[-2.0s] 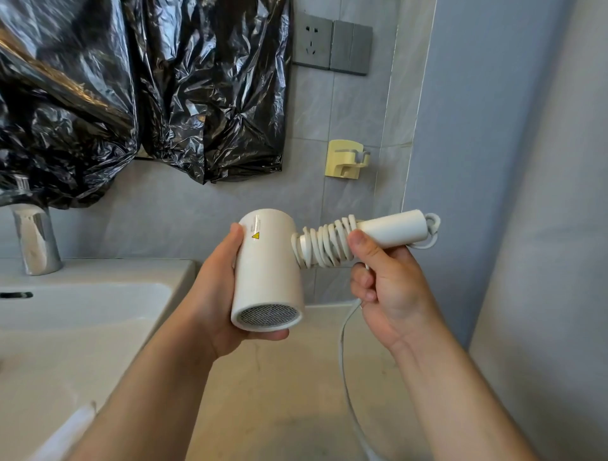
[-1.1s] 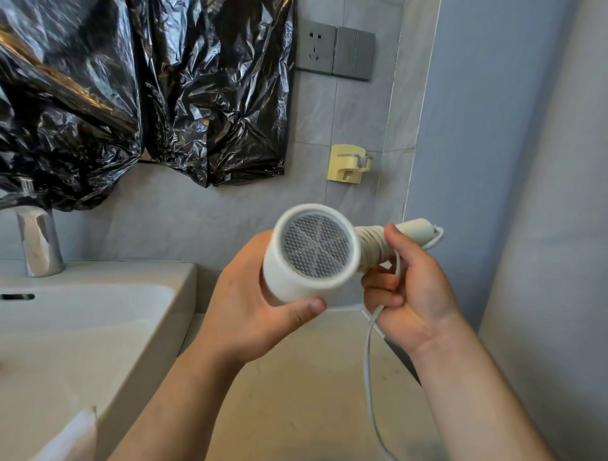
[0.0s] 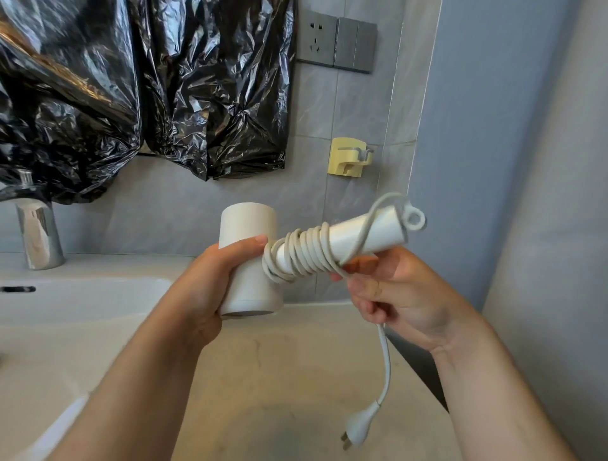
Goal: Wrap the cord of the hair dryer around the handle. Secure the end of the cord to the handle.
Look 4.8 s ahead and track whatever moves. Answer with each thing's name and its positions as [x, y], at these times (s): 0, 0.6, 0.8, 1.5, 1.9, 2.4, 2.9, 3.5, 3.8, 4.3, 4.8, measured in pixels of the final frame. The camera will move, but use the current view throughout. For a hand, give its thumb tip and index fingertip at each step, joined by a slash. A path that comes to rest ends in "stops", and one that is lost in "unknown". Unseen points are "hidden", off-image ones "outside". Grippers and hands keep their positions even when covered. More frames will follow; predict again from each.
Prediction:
white hair dryer with cord: [285, 255] [299, 292] [302, 277] [268, 228] [293, 245] [318, 285] [306, 285] [292, 279] [312, 286] [317, 288] [336, 298]
left hand: [270, 248]/[276, 252] [300, 287]/[286, 217] [307, 271]/[284, 200] [252, 217]/[222, 213] [271, 236]/[284, 251] [312, 250]/[294, 228] [337, 285]/[344, 233] [317, 283]/[323, 224] [338, 304]/[343, 198] [341, 300]/[343, 245] [368, 304]/[360, 220]
right hand: [339, 292]/[333, 270] [334, 323]/[329, 318] [338, 291]/[332, 291] [327, 244]/[327, 230] [344, 232]/[345, 217] [350, 225]/[354, 233] [336, 262]/[327, 230] [351, 255]/[348, 253] [375, 215]/[383, 204] [400, 206]/[393, 208] [371, 218]/[361, 224]

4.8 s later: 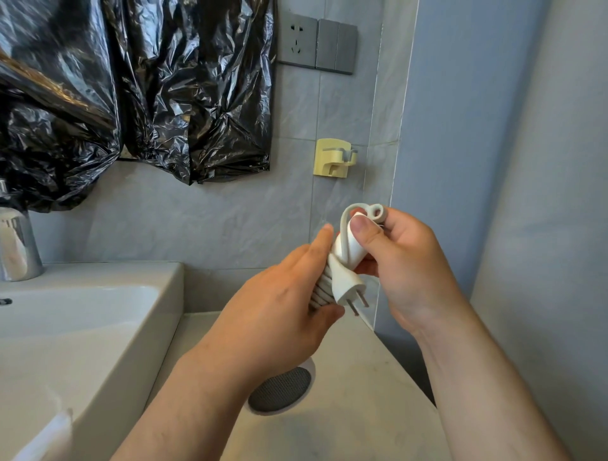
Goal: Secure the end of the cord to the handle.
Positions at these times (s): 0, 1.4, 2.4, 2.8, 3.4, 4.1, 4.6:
white hair dryer with cord: [318, 299] [316, 358] [326, 397] [327, 399] [330, 401] [333, 404] [338, 408]
left hand: [350, 304]/[340, 220] [312, 300]/[297, 310] [322, 348]/[315, 335] [324, 338]/[304, 339] [335, 343]/[304, 346] [342, 329]/[321, 345] [349, 330]/[324, 337]
right hand: [352, 218]/[342, 224] [324, 258]/[316, 249] [330, 327]/[338, 322] [346, 321]/[341, 327] [345, 320]/[349, 335] [348, 323]/[345, 319] [347, 326]/[348, 315]

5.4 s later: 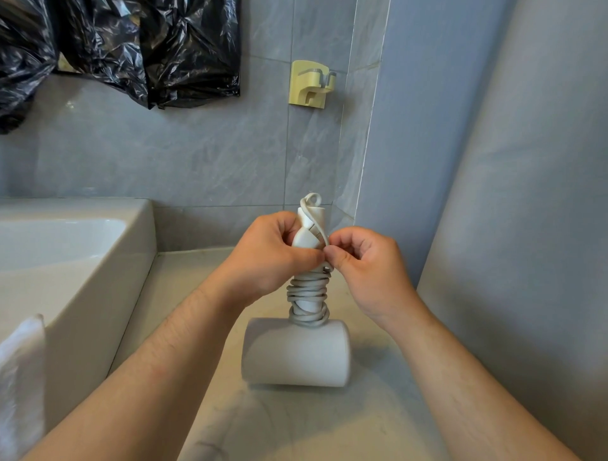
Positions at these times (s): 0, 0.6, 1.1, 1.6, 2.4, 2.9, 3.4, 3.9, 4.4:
white hair dryer with cord: [306, 312] [311, 311] [320, 316] [320, 314] [330, 310] [329, 304] [326, 306] [303, 305] [300, 306]
left hand: [325, 255]/[302, 249] [319, 246]/[307, 249] [325, 237]/[313, 249] [326, 237]/[314, 246] [337, 235]/[319, 247] [343, 241]/[320, 247] [337, 239]/[317, 249] [320, 232]/[307, 241] [319, 239]/[311, 237]
right hand: [323, 249]/[322, 253] [331, 250]/[328, 237] [333, 248]/[319, 221] [336, 247]/[321, 221] [333, 227]/[333, 214] [339, 250]/[350, 235] [335, 248]/[342, 255] [329, 247]/[331, 247] [327, 243]/[329, 234]

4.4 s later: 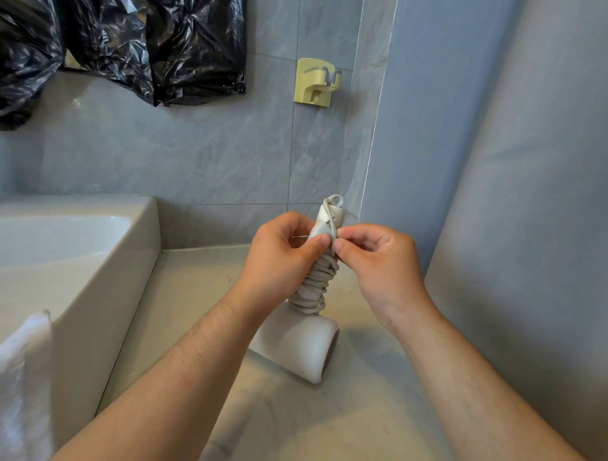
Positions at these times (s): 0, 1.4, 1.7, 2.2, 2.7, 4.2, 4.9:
white hair dryer with cord: [305, 304] [317, 312] [319, 312] [321, 314] [332, 314] [320, 306] [321, 310]
left hand: [324, 238]/[316, 236] [328, 239]/[335, 232] [330, 245]/[328, 229] [337, 247]/[336, 239] [334, 242]/[344, 229] [340, 239]/[341, 228] [339, 242]/[338, 230]
right hand: [333, 241]/[335, 233] [335, 246]/[339, 235] [335, 245]/[340, 233] [340, 256]/[341, 223] [344, 247]/[347, 221] [346, 235]/[351, 232] [356, 237]/[352, 221]

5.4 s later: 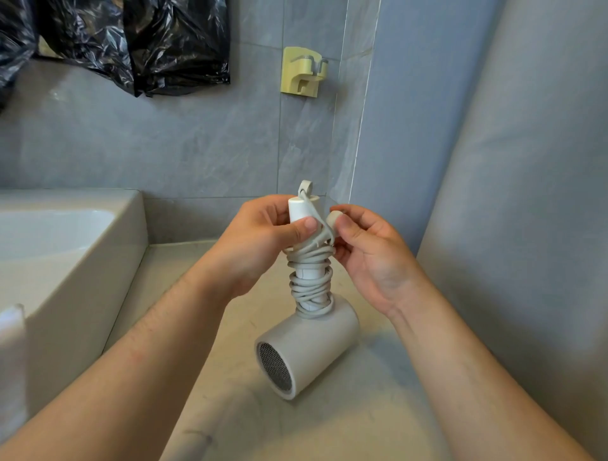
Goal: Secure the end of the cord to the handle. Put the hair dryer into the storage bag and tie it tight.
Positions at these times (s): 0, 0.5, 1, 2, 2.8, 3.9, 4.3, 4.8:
white hair dryer with cord: [312, 304] [310, 306] [310, 305] [297, 285] outside hidden hidden hidden
left hand: [317, 224]/[326, 221] [306, 223]/[319, 224] [297, 222]/[311, 221] [292, 197]/[293, 191] unknown
right hand: [335, 220]/[330, 212] [339, 220]/[337, 219] [328, 234]/[315, 233] [290, 278]/[282, 270] outside/[29, 3] unknown

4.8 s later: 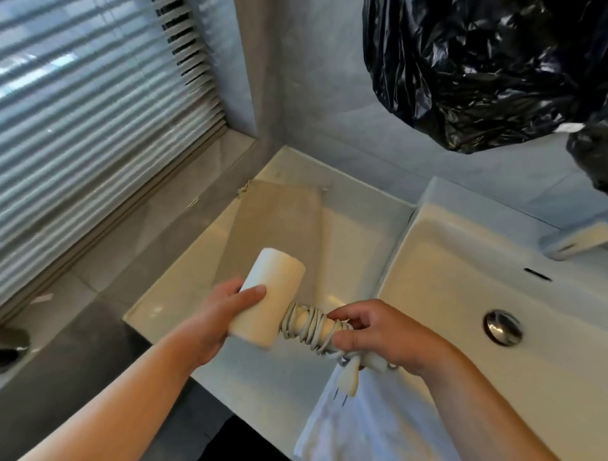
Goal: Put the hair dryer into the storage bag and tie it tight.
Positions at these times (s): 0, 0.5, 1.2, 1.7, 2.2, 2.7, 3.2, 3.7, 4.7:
white hair dryer with cord: [296, 318] [330, 266] [345, 263] [368, 269] [323, 270] [311, 277] [292, 287] [281, 299] [301, 282]
beige drawstring storage bag: [273, 233] [271, 238] [257, 269] [256, 267] [240, 269] [243, 234] [235, 237] [278, 227] [312, 230]
left hand: [272, 297]/[269, 287] [270, 290]/[270, 266] [314, 268]/[308, 271] [312, 276]/[309, 281] [286, 243]/[285, 241] [287, 219]/[287, 220] [300, 236]/[294, 239] [298, 261]/[305, 264] [262, 250]/[266, 249]
right hand: [328, 340]/[319, 327] [340, 288]/[335, 289] [350, 283]/[342, 284] [373, 293]/[366, 294] [330, 291]/[326, 291] [314, 300]/[309, 303] [293, 311]/[292, 315] [281, 321]/[286, 322] [304, 290]/[297, 293]

